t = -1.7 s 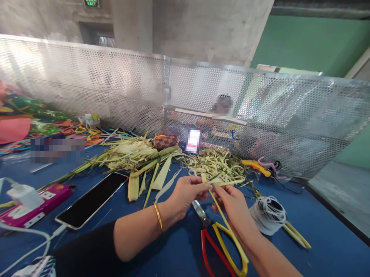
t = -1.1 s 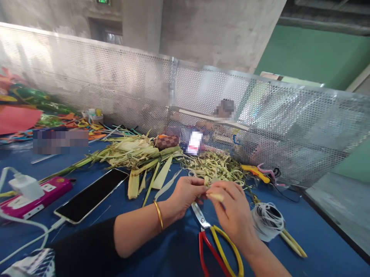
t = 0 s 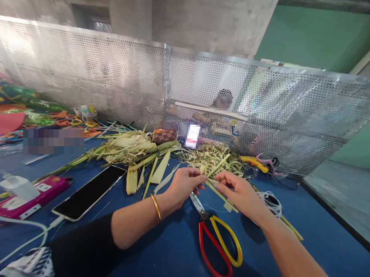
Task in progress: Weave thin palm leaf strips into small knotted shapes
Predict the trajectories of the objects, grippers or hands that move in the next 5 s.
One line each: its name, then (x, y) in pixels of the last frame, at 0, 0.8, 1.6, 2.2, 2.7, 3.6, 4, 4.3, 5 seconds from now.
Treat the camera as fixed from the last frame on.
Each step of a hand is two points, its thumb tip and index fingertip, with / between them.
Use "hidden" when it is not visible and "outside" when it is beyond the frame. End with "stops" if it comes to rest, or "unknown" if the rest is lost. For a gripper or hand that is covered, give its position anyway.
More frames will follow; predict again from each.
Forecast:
knotted pale green palm leaf strips: (207, 176) (211, 181) (211, 180) (213, 187) (218, 198) (222, 205) (215, 189) (210, 182) (205, 180)
left hand: (209, 179)/(208, 183) (212, 184)/(210, 190) (212, 183)/(207, 183) (215, 193)/(213, 192) (216, 206)/(217, 213) (229, 214)/(223, 218) (219, 198)/(213, 199) (214, 188)/(211, 191) (211, 177)/(207, 185)
right hand: (214, 186)/(212, 184) (226, 175)/(223, 178) (219, 182)/(221, 192) (215, 184)/(215, 182) (215, 183)/(220, 193) (234, 168)/(231, 173) (223, 192)/(223, 197) (220, 185)/(215, 186) (199, 202)/(197, 199)

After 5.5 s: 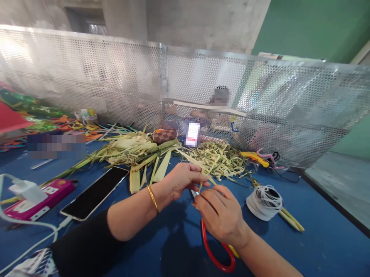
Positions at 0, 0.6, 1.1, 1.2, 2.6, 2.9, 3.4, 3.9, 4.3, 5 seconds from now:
knotted pale green palm leaf strips: (205, 176) (204, 172) (204, 171) (205, 171) (216, 193) (218, 192) (217, 192) (214, 185) (210, 173) (209, 171)
left hand: (211, 179)/(206, 179) (211, 174)/(209, 172) (213, 172)/(206, 176) (212, 171)/(206, 175) (223, 196)/(221, 206) (226, 196)/(224, 207) (226, 195)/(223, 205) (219, 182)/(218, 193) (212, 178)/(214, 177) (211, 173)/(212, 175)
right hand: (196, 202)/(193, 200) (203, 202)/(197, 192) (209, 185)/(215, 197) (209, 185)/(214, 198) (212, 181)/(217, 193) (216, 175)/(215, 181) (218, 173)/(217, 183) (225, 180)/(223, 186) (210, 191)/(203, 189) (217, 176)/(216, 173)

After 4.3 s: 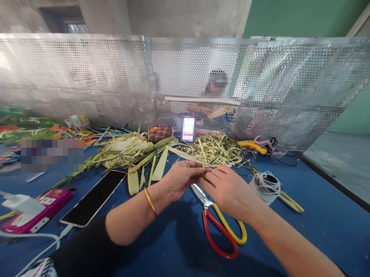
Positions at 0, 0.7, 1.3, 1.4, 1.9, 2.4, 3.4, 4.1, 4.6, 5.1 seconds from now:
knotted pale green palm leaf strips: (206, 167) (205, 164) (203, 169) (204, 169) (209, 177) (211, 185) (208, 175) (202, 170) (202, 164) (201, 163)
left hand: (208, 171)/(210, 171) (206, 167)/(208, 168) (209, 170)/(207, 174) (208, 167)/(209, 174) (214, 179)/(211, 187) (218, 193)/(217, 199) (213, 173)/(212, 179) (208, 168)/(206, 167) (205, 167)/(205, 171) (203, 163)/(204, 166)
right hand: (207, 185)/(201, 183) (213, 169)/(212, 166) (212, 179)/(216, 192) (213, 179)/(217, 192) (212, 165)/(216, 176) (211, 171)/(215, 178) (225, 162)/(219, 163) (200, 182)/(206, 194) (213, 168)/(212, 165) (217, 168)/(214, 166)

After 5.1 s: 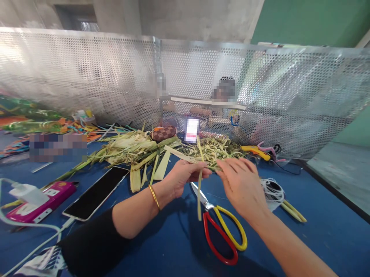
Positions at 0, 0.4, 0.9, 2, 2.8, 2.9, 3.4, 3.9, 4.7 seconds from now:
knotted pale green palm leaf strips: (205, 165) (211, 167) (217, 163) (203, 166) (218, 200) (217, 200) (205, 173) (198, 169) (210, 175)
left hand: (207, 165)/(208, 168) (211, 181)/(219, 169) (212, 173)/(216, 161) (203, 161)/(207, 165) (235, 206)/(235, 212) (235, 209)/(235, 215) (204, 172)/(210, 172) (201, 164)/(205, 165) (210, 167)/(212, 178)
right hand: (221, 171)/(217, 169) (212, 174)/(214, 170) (219, 169)/(219, 170) (225, 183)/(234, 196) (208, 183)/(210, 186) (208, 182)/(212, 190) (219, 179)/(218, 184) (204, 186)/(199, 182) (216, 173)/(216, 179)

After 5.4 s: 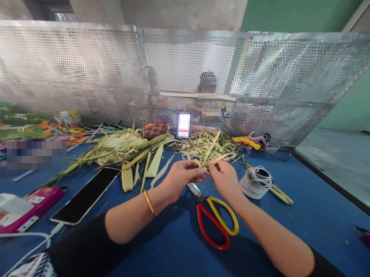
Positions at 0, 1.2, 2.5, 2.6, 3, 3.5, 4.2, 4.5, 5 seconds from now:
knotted pale green palm leaf strips: (205, 166) (205, 167) (200, 166) (201, 166) (204, 170) (209, 180) (211, 184) (204, 173) (200, 170)
left hand: (205, 171)/(207, 168) (210, 175)/(208, 180) (206, 169)/(201, 169) (205, 167)/(200, 169) (206, 172)/(203, 173) (210, 187)/(211, 189) (221, 190)/(211, 198) (210, 176)/(206, 185) (202, 168)/(203, 174)
right hand: (207, 164)/(207, 168) (209, 165)/(213, 172) (209, 163)/(210, 171) (208, 167)/(211, 175) (208, 170)/(211, 178) (207, 170)/(211, 177) (214, 155)/(214, 163) (210, 161)/(210, 160) (206, 174)/(208, 180)

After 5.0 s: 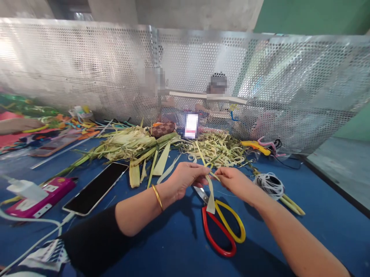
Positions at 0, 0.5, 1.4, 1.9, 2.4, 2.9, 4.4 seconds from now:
knotted pale green palm leaf strips: (208, 172) (205, 168) (207, 166) (209, 174) (213, 184) (206, 167) (209, 171)
left hand: (210, 171)/(211, 176) (213, 171)/(210, 174) (213, 167)/(209, 173) (213, 175)/(211, 180) (217, 187)/(215, 197) (213, 161)/(206, 172) (212, 170)/(208, 178)
right hand: (213, 177)/(215, 183) (203, 183)/(200, 186) (213, 173)/(207, 163) (217, 174)/(221, 184) (209, 169)/(214, 178) (209, 171)/(215, 179) (211, 166)/(214, 179)

